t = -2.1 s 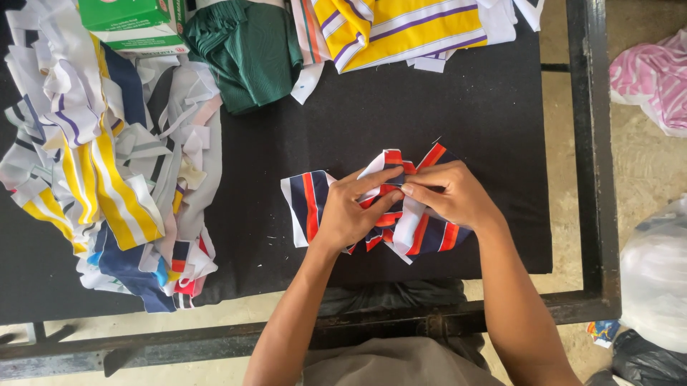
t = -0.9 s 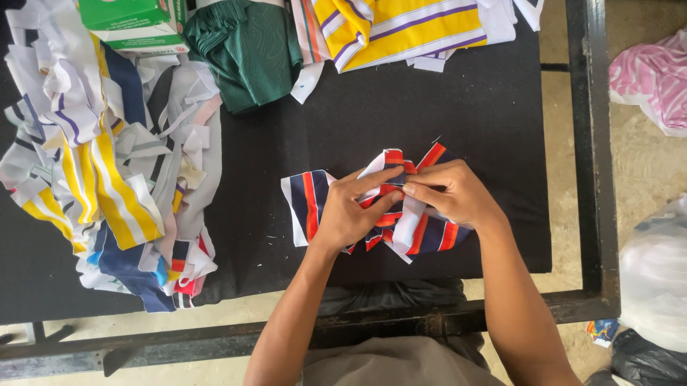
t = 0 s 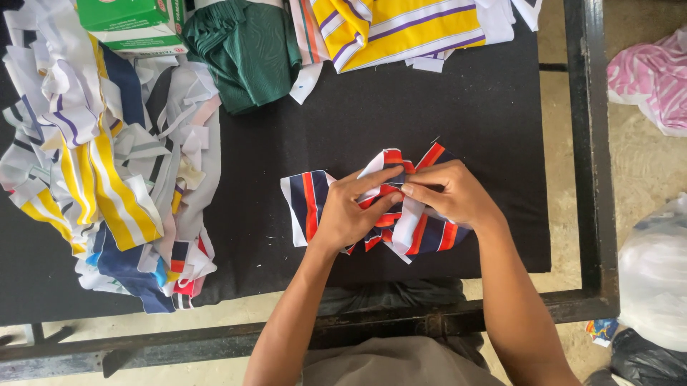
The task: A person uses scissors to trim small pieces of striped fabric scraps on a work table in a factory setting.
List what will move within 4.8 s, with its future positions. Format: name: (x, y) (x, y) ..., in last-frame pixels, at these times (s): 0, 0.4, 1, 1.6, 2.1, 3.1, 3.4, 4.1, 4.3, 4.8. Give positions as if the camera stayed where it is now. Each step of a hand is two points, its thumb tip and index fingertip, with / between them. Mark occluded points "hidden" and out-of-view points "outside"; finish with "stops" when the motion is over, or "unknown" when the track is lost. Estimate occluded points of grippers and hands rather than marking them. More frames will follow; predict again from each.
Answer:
small black and red thread snips: (420, 183) (434, 171) (441, 179) (430, 169) (430, 187) (428, 191) stops
left hand: (395, 196)/(401, 167) (374, 194)/(374, 142) (391, 205)/(398, 195) (397, 205)/(399, 184) (395, 197)/(396, 166) (394, 207)/(403, 185) stops
right hand: (404, 188)/(398, 194) (398, 189)/(393, 153) (419, 190)/(432, 203) (403, 171)/(398, 165) (415, 197)/(405, 187) (413, 197)/(409, 200) stops

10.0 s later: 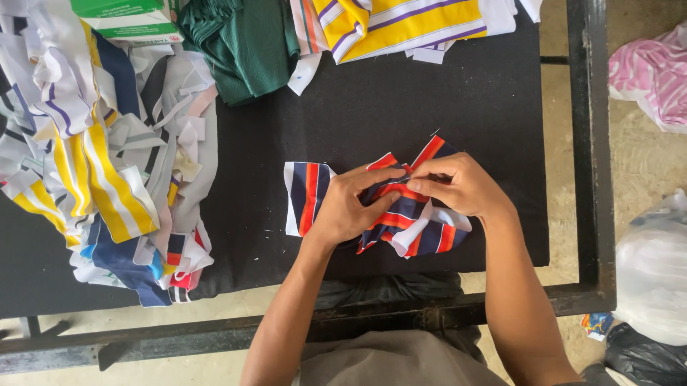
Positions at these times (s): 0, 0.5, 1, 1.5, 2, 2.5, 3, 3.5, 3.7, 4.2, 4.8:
left hand: (399, 196)/(405, 171) (399, 196)/(405, 171) (397, 197)/(404, 172) (397, 197)/(404, 173) (386, 193)/(395, 176) (387, 205)/(396, 182) (392, 209)/(401, 184) stops
right hand: (409, 185)/(410, 195) (409, 186)/(409, 195) (410, 187)/(412, 195) (413, 186)/(417, 194) (416, 189)/(413, 193) (405, 197)/(406, 199) stops

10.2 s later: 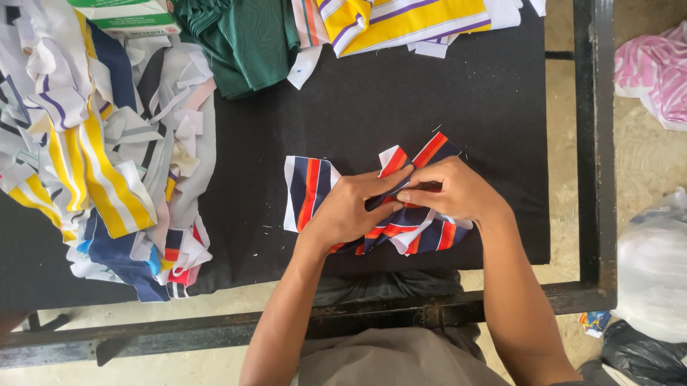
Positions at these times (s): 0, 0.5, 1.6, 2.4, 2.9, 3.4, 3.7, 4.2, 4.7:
small black and red thread snips: (422, 187) (425, 184) (494, 148) (447, 157) (443, 163) (442, 166) (449, 156) (429, 174) (429, 173)
left hand: (396, 206)/(409, 170) (395, 204)/(407, 169) (369, 183)/(374, 174) (371, 166)/(364, 115) (368, 162)/(368, 141) (395, 187)/(396, 167) (395, 182)/(394, 164) stops
right hand: (400, 194)/(406, 202) (404, 193)/(405, 199) (458, 165)/(462, 163) (422, 159)/(424, 162) (419, 166)/(421, 170) (418, 167)/(422, 174) (423, 163)/(421, 131) (416, 179)/(409, 180) (412, 175)/(406, 178)

